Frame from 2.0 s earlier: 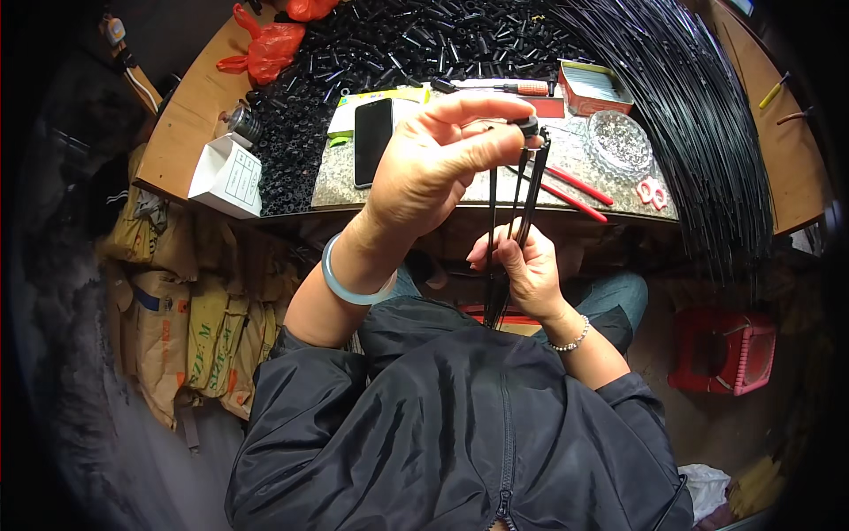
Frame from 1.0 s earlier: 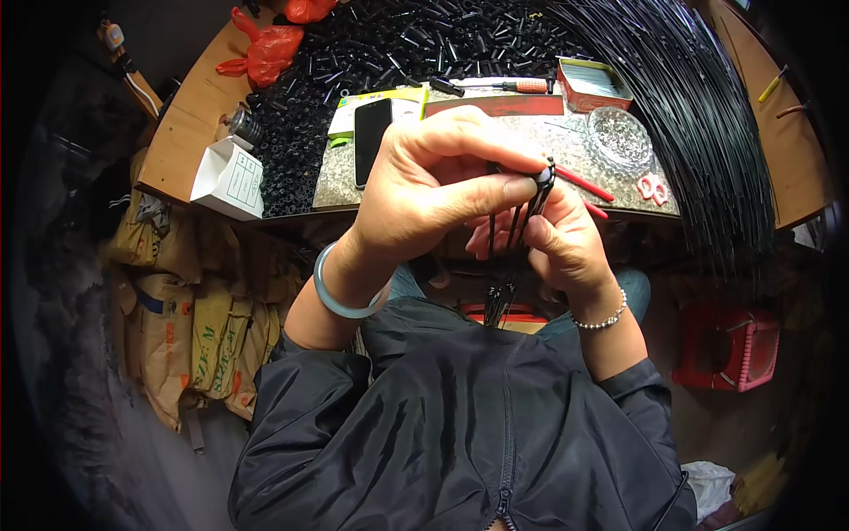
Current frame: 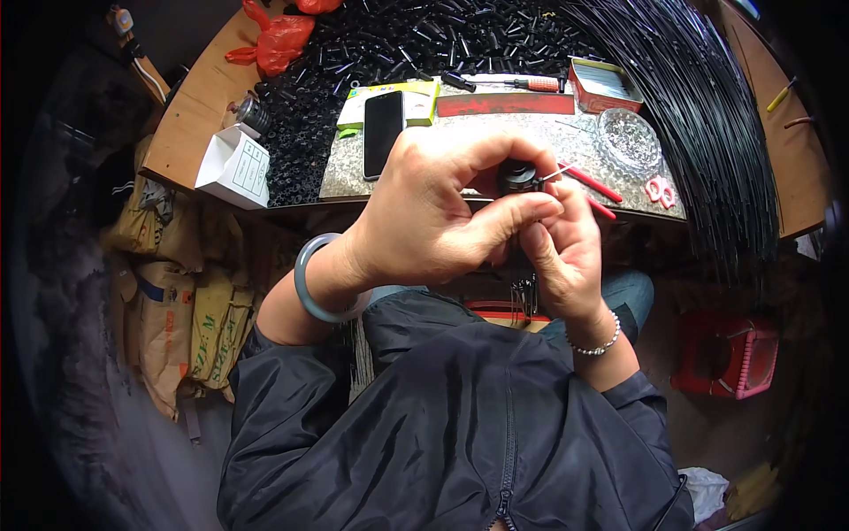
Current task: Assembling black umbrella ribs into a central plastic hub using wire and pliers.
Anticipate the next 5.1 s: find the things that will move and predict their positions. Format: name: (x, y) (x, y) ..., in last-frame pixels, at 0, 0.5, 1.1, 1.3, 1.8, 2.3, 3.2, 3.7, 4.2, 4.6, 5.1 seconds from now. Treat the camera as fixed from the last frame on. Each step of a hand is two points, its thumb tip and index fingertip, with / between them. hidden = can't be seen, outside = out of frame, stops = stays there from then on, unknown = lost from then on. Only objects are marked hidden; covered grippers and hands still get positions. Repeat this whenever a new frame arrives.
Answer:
black umbrella rib bundle with plastic hub: (520, 212) (496, 168) (474, 209) (472, 204) (430, 176) (448, 162) (456, 196) (467, 206) (447, 196) (472, 199) (495, 203)
red-handled pliers: (586, 186) (586, 186) (586, 186) (586, 186) (557, 159) (541, 193) (536, 231) (530, 240) (589, 155) (622, 130) (610, 228)
left hand: (530, 201)/(546, 156) (521, 164)/(522, 76) (513, 183)/(524, 183) (497, 175)/(509, 169) (464, 146)/(485, 151) (467, 136)/(485, 142) (487, 174)/(504, 165) (494, 182)/(510, 178) (485, 176)/(498, 171) (503, 175)/(519, 175) (528, 184)/(536, 179)
right hand: (536, 225)/(516, 222) (500, 216)/(490, 209) (500, 241)/(528, 170) (504, 218)/(518, 215) (578, 198)/(586, 185) (583, 224)/(589, 199) (569, 294)/(559, 246) (563, 288)/(542, 248) (604, 191)/(606, 187) (640, 146)/(649, 139) (578, 185)/(583, 174)

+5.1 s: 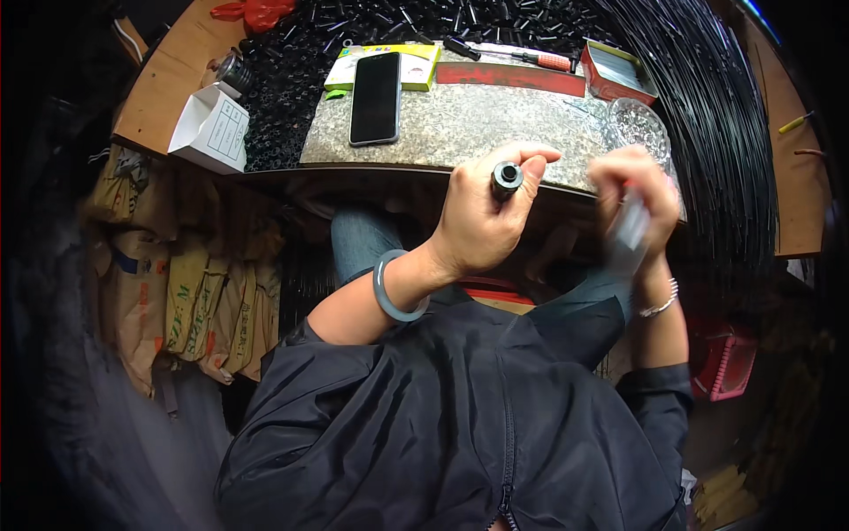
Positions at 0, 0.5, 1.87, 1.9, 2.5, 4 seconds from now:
black umbrella rib bundle with plastic hub: (504, 183) (497, 193) (504, 197) (503, 197) (483, 167) (453, 99)
red-handled pliers: (627, 228) (580, 284) (546, 336) (542, 336) (567, 113) (585, 143)
left hand: (545, 167)/(553, 163) (542, 174)/(553, 164) (545, 176)/(560, 159) (543, 176)/(560, 159) (518, 149)/(537, 145) (492, 75)/(519, 76)
right hand: (596, 176)/(604, 165) (541, 200)/(557, 188) (515, 206)/(531, 201) (516, 206)/(533, 200) (556, 206)/(547, 167) (609, 198)/(609, 183)

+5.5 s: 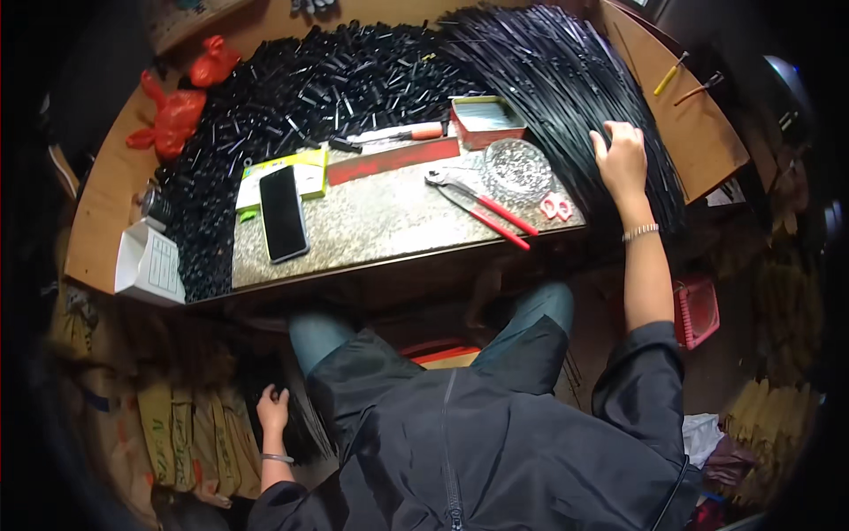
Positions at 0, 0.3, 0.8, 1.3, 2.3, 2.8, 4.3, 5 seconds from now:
bunch of black umbrella ribs: hidden hidden hidden (657, 52) (432, 123) (444, 132) (441, 128) (431, 161)
left hand: (285, 395)/(271, 388) (288, 356)/(280, 344) (323, 347)/(315, 331) (378, 316)/(374, 296) (437, 76)/(452, 60) (460, 109)/(466, 83) (454, 112)/(452, 67) (443, 158)/(441, 119)
right hand: (593, 134)/(605, 125) (592, 113)/(606, 109) (610, 94)/(612, 94) (667, 72)/(672, 76) (583, 168)/(577, 172) (595, 108)/(602, 109) (618, 70)/(605, 70) (491, 204)/(472, 176)

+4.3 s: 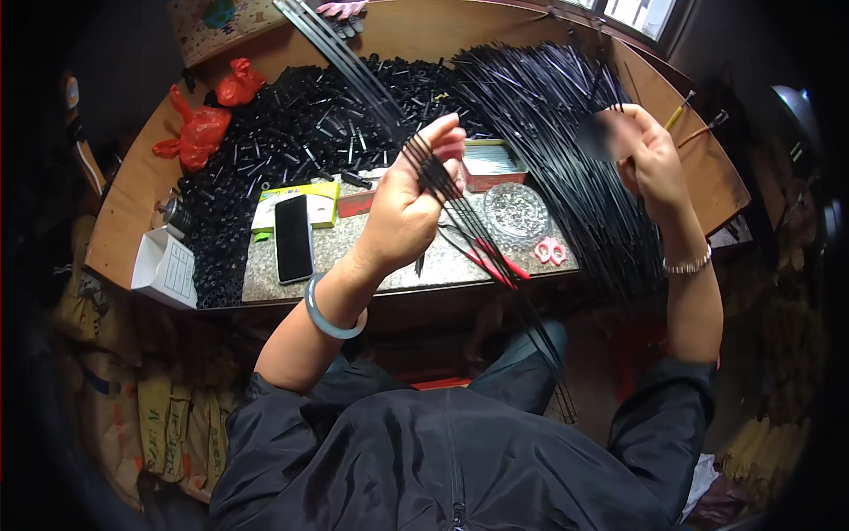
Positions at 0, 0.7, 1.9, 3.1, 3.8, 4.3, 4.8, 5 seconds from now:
bunch of black umbrella ribs: (438, 179) (425, 211) (404, 261) (411, 301) (413, 301) (414, 300) (413, 292) (413, 293)
left hand: (450, 166)/(451, 121) (436, 209)/(437, 173) (424, 287)/(427, 271) (417, 299)/(454, 296) stops
right hand: (613, 120)/(601, 121) (475, 254)/(462, 226) (433, 325)/(434, 314) (432, 171)/(433, 169) (419, 179)/(424, 177) (417, 181)/(421, 180) (412, 180)/(414, 178) (411, 181)/(414, 180)

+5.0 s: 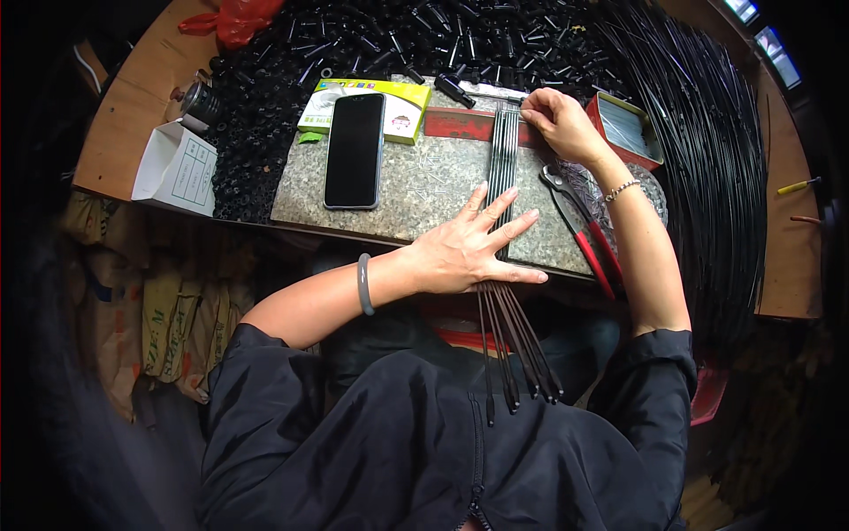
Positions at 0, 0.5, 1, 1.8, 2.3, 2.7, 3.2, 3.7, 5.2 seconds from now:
right hand: (526, 113)/(529, 112) (526, 110)/(530, 110) (524, 111)/(529, 112) (534, 109)/(537, 111) (531, 109)/(536, 113) (534, 109)/(538, 113) (523, 108)/(528, 113) (523, 107)/(518, 104) (555, 114)/(550, 110)

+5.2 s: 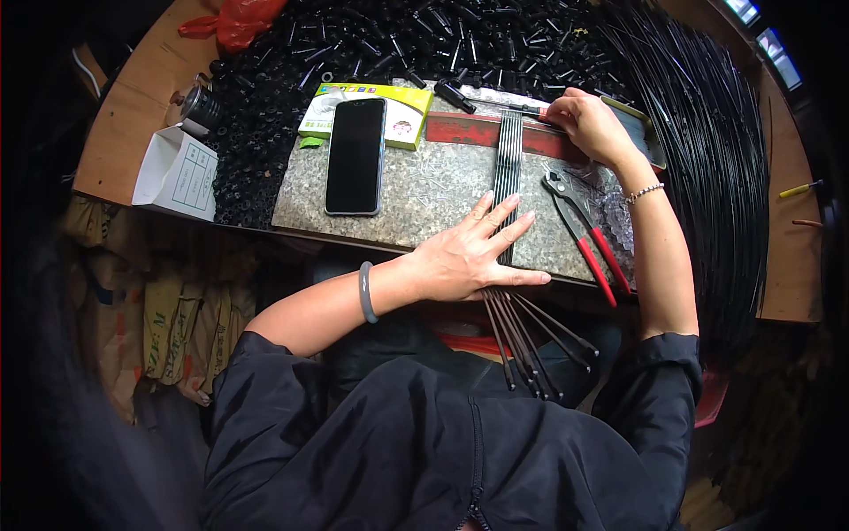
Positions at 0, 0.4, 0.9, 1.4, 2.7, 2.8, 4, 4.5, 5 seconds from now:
bunch of black umbrella ribs: (503, 262) (504, 261) (530, 236) (533, 255) (530, 262) (529, 262) (555, 380) (547, 373) (521, 423)
thin metal wire: (509, 115) (511, 114) (539, 134) (549, 159) (545, 162) (544, 161) (678, 458) hidden hidden
thin metal wire: hidden hidden hidden (627, 340) (590, 355) (590, 359) (609, 406) (571, 341) (538, 291)
left hand: (494, 284)/(551, 276) (494, 287)/(552, 275) (575, 329)/(611, 296) (562, 331)/(575, 307) (563, 362)/(566, 323) (563, 363)/(565, 322) (495, 354)/(486, 359) (608, 472)/(671, 380) (561, 435)/(606, 362)
right hand: (557, 119)/(552, 115) (593, 104)/(593, 96) (638, 113)/(639, 108) (641, 348)/(657, 349) (604, 361)/(617, 355) (599, 366)/(617, 357) (584, 476)/(589, 434) (486, 340)/(477, 340) (546, 306)/(511, 309)

